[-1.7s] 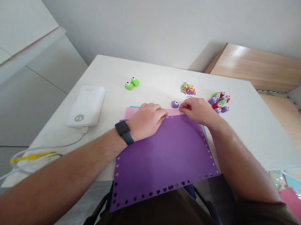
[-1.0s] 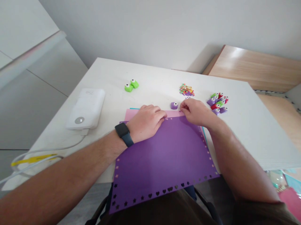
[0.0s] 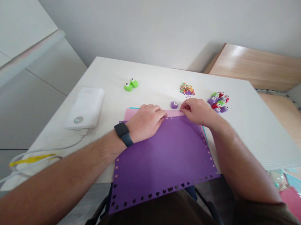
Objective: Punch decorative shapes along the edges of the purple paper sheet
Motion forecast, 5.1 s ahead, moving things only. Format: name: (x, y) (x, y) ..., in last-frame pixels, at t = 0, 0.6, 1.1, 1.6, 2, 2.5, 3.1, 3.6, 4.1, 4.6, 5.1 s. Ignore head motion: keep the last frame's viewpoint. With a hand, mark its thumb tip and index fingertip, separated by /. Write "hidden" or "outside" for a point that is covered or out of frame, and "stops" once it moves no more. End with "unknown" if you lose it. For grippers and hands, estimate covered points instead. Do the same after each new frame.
right hand: (184, 110)/(182, 111) (182, 111)/(181, 112) (183, 109)/(182, 111) (182, 110)/(181, 112) (184, 108)/(182, 110) (183, 111)/(182, 113) (185, 107)/(184, 109) (183, 110)/(181, 112) (185, 106)/(183, 109) (192, 95)/(188, 93) (175, 107)/(174, 102)

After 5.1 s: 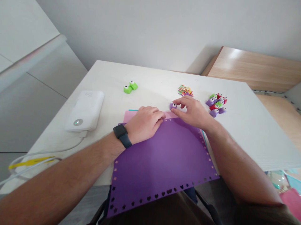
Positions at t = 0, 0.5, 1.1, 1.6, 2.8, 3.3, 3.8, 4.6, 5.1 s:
purple paper sheet: (161, 159) (161, 156) (161, 155) (161, 155) (159, 154) (158, 154) stops
small purple craft punch: (173, 107) (172, 109) (171, 111) (171, 111) (171, 114) stops
left hand: (162, 119)/(164, 120) (161, 117)/(164, 118) (161, 116)/(163, 117) (160, 116)/(163, 116) (158, 115)/(161, 116) (158, 115)/(161, 116) (157, 115)/(161, 115) (157, 114)/(161, 116) (159, 113)/(163, 111)
right hand: (174, 109)/(173, 104) (175, 110)/(172, 107) (175, 112)/(171, 109) (175, 112)/(170, 109) (176, 115)/(169, 113) stops

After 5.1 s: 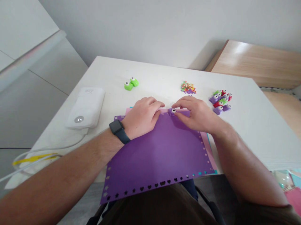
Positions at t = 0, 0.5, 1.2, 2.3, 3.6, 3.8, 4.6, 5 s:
small purple craft punch: (172, 112) (173, 113) (174, 114) (172, 111) (176, 105) stops
left hand: (160, 111)/(164, 108) (164, 117)/(174, 110) (163, 117)/(174, 113) (164, 118)/(168, 109) (165, 120)/(169, 113) stops
right hand: (176, 113)/(172, 110) (180, 115)/(174, 117) (179, 116)/(174, 119) (176, 115)/(170, 110) (178, 108)/(176, 103) (178, 107)/(175, 104) (174, 112)/(171, 113) (185, 96)/(184, 98)

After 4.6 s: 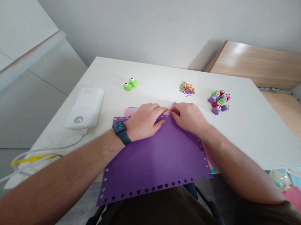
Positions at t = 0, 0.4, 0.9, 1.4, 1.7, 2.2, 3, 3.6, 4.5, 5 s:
small purple craft punch: (175, 104) (175, 104) (175, 104) (175, 104) (175, 104) (176, 106) (173, 109) (173, 109) (172, 112) (172, 112)
left hand: (165, 120)/(167, 113) (164, 120)/(166, 114) (164, 120)/(167, 114) (164, 120)/(167, 115) (165, 120)/(167, 115) (164, 120)/(165, 114) (160, 114)/(164, 112) stops
right hand: (173, 112)/(171, 113) (184, 96)/(183, 98) (191, 95)/(187, 92) (189, 98)/(187, 93) (188, 97)/(186, 92) (177, 107)/(175, 104) (177, 110)/(171, 108) (176, 111)/(172, 109) (177, 113)/(171, 111) (176, 114)/(171, 111)

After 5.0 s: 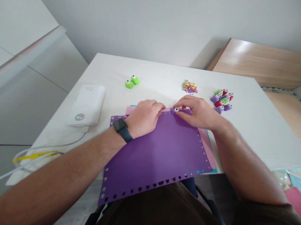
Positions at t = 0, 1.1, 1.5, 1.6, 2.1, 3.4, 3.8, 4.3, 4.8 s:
small purple craft punch: (174, 111) (176, 113) (175, 113) (175, 113) (175, 113) (173, 111) (173, 110) (178, 103) (181, 102)
left hand: (160, 112)/(164, 111) (166, 116)/(178, 109) (164, 116)/(178, 110) (164, 116)/(178, 111) (163, 118)/(177, 110) (163, 115)/(169, 106) (165, 115)/(169, 107) (165, 116)/(168, 111) (164, 115)/(165, 115)
right hand: (178, 112)/(173, 110) (179, 113)/(177, 119) (179, 114)/(176, 119) (179, 114)/(176, 119) (178, 114)/(177, 119) (178, 111)/(174, 112) (177, 112)/(171, 108) (180, 105)/(176, 101) (182, 104)/(180, 100)

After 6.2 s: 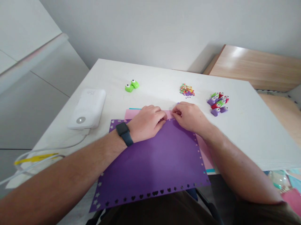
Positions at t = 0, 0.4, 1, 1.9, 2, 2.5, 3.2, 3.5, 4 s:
small purple craft punch: (179, 104) (179, 104) (179, 104) (179, 105) (179, 105) (174, 109) stops
left hand: (165, 120)/(165, 121) (165, 120)/(165, 122) (165, 120)/(165, 121) (163, 117)/(163, 120) (163, 117)/(163, 119) (161, 115)/(163, 116) stops
right hand: (174, 112)/(173, 115) (184, 100)/(183, 101) (193, 95)/(189, 94) (180, 106)/(179, 105) (180, 105)/(178, 105) (177, 110)/(173, 107) stops

